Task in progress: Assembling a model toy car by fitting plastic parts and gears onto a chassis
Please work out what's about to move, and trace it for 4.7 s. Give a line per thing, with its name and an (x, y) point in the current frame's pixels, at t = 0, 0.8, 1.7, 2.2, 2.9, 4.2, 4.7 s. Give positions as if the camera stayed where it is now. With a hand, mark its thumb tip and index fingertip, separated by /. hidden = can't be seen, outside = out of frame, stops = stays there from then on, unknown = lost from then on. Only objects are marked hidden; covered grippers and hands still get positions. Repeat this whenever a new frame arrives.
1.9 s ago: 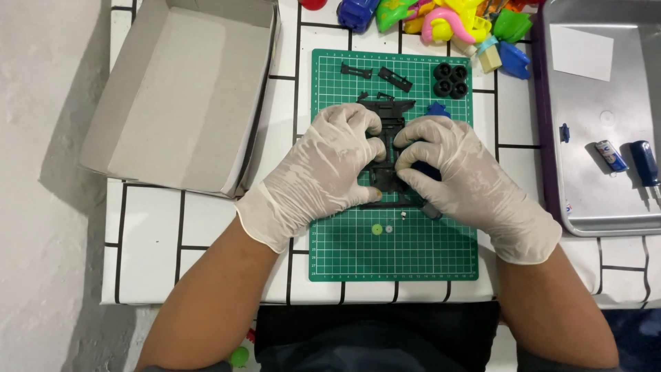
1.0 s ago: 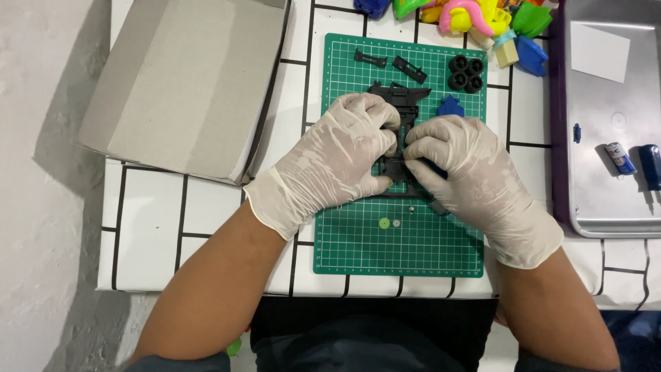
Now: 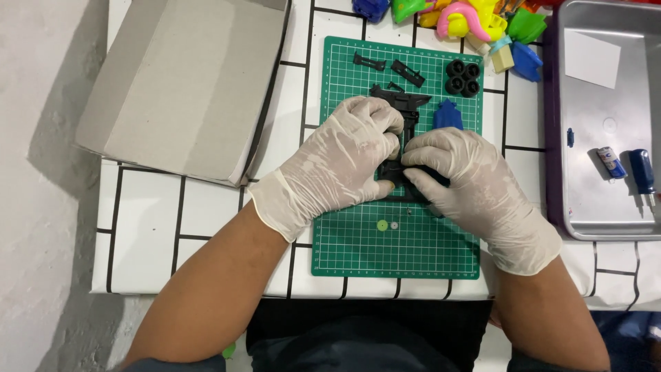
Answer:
left hand: (391, 192)/(379, 160) (391, 190)/(383, 156) (391, 190)/(388, 150) (401, 186)/(394, 147) (408, 123)/(401, 103) (405, 118)/(402, 106) (420, 137)/(446, 117)
right hand: (407, 171)/(403, 161) (415, 165)/(410, 147) (414, 175)/(405, 150) (430, 171)/(421, 166) (410, 197)/(418, 208) (402, 204)/(409, 209) (448, 179)/(444, 175)

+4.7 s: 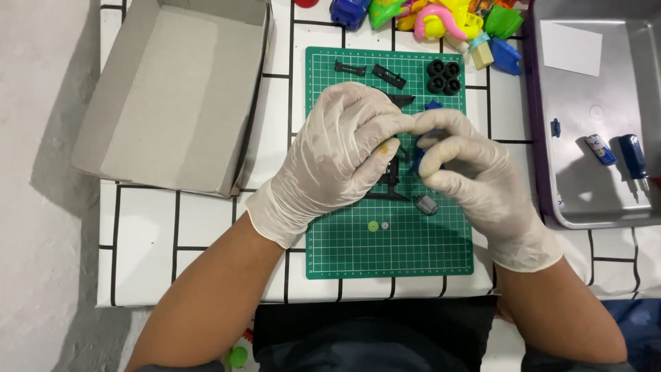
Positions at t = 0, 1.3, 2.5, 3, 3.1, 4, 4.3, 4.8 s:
small metal contact clip: hidden (403, 158) hidden hidden hidden hidden hidden (386, 171)
left hand: (392, 140)/(416, 119) (383, 161)/(384, 115) (376, 192)/(364, 143) (376, 192)/(362, 148) (377, 192)/(362, 148) (373, 191)/(361, 148) (373, 191)/(362, 148) (371, 195)/(367, 148)
right hand: (426, 179)/(422, 175) (409, 160)/(407, 157) (378, 160)/(381, 161) (379, 161)/(384, 160) (380, 159)/(386, 159) (377, 165)/(382, 154) (378, 161)/(384, 151) (405, 137)/(403, 131)

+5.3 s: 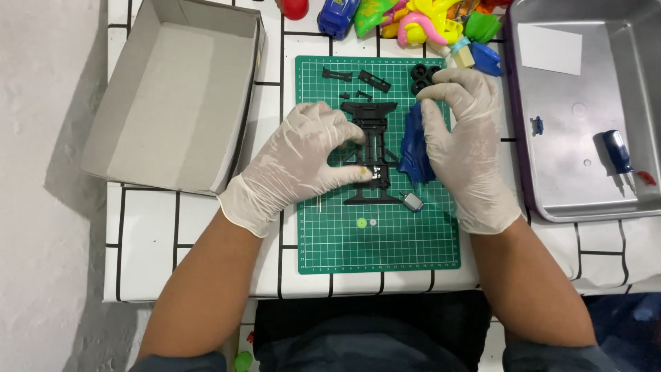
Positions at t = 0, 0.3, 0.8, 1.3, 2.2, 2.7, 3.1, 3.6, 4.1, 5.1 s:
red guide roller: hidden hidden hidden hidden hidden hidden (322, 128) (352, 123) (393, 117) (397, 101)
left hand: (372, 177)/(360, 141) (346, 106)/(347, 90) (309, 96)/(314, 72) (300, 99)/(291, 61) (340, 129)/(337, 78) (332, 118)/(339, 106) (322, 131)/(323, 121) (326, 116)/(327, 119) (391, 110)/(391, 110) (372, 142)/(365, 92)
right hand: (427, 99)/(423, 98) (448, 88)/(442, 91) (453, 88)/(451, 86) (467, 87)/(457, 73) (478, 76)/(469, 72) (493, 69)/(483, 61) (489, 77)/(480, 68) (472, 79)/(463, 70) (382, 128)/(395, 99) (396, 105)/(395, 88)

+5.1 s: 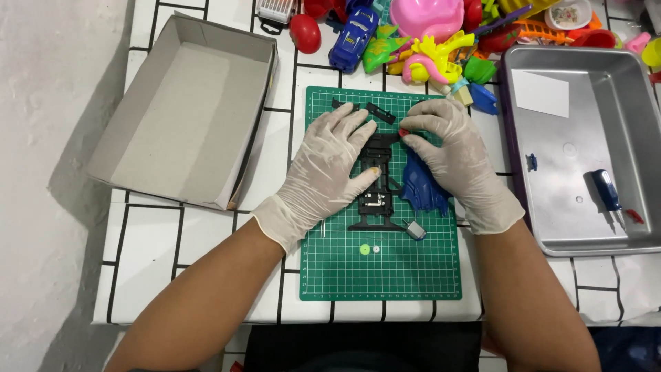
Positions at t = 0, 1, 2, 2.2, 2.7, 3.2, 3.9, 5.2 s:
left hand: (378, 170)/(373, 123) (374, 174)/(371, 133) (325, 141)/(326, 138) (320, 148)/(315, 153) (321, 151)/(318, 149) (343, 129)/(342, 123) (337, 135)/(343, 114) (365, 174)/(342, 98)
right hand: (402, 137)/(401, 121) (403, 148)/(411, 133) (421, 131)/(420, 111) (420, 131)/(420, 112) (415, 133)/(414, 115) (356, 137)/(350, 114) (354, 136)/(347, 125) (351, 141)/(343, 127)

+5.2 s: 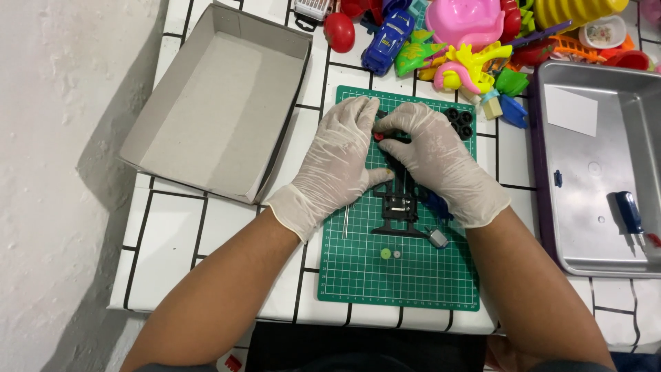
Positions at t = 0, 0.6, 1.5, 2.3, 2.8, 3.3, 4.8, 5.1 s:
red guide roller: hidden hidden hidden (427, 189) (453, 214) (433, 238) stops
left hand: (390, 178)/(375, 100) (390, 177)/(376, 99) (347, 163)/(344, 153) (431, 183)/(437, 171) (437, 236)/(452, 193) (405, 244)/(413, 209) (407, 242)/(423, 204) (407, 243)/(426, 202)
right hand: (380, 143)/(374, 129) (384, 141)/(381, 127) (450, 111)/(450, 96) (428, 198)/(426, 179) (445, 222)/(454, 200) (431, 243)/(432, 227) (431, 249)/(447, 240) (428, 253)/(448, 235)

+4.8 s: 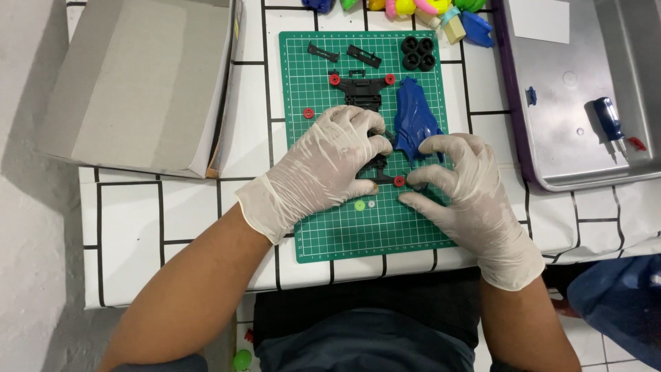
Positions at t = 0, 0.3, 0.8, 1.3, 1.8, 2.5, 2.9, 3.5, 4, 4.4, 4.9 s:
red guide roller: (308, 113) (308, 113) (310, 115) (336, 118) (357, 154) (341, 184) stops
left hand: (377, 190)/(386, 147) (376, 191)/(388, 145) (308, 105)/(301, 103) (335, 121)/(334, 118) (357, 147)/(357, 137) (349, 144)/(361, 121) (345, 141)/(358, 127) (351, 145)/(361, 123) (353, 146)/(363, 123) (329, 68)/(333, 47) (340, 96)/(340, 44)
right hand: (400, 192)/(413, 180) (397, 197)/(413, 174) (449, 157)/(451, 147) (434, 161)/(436, 148) (355, 160)/(350, 143) (341, 185)/(336, 175) (340, 184)/(336, 175) (345, 196)/(350, 181) (342, 192)/(350, 179) (480, 57)/(455, 66) (433, 50)/outside

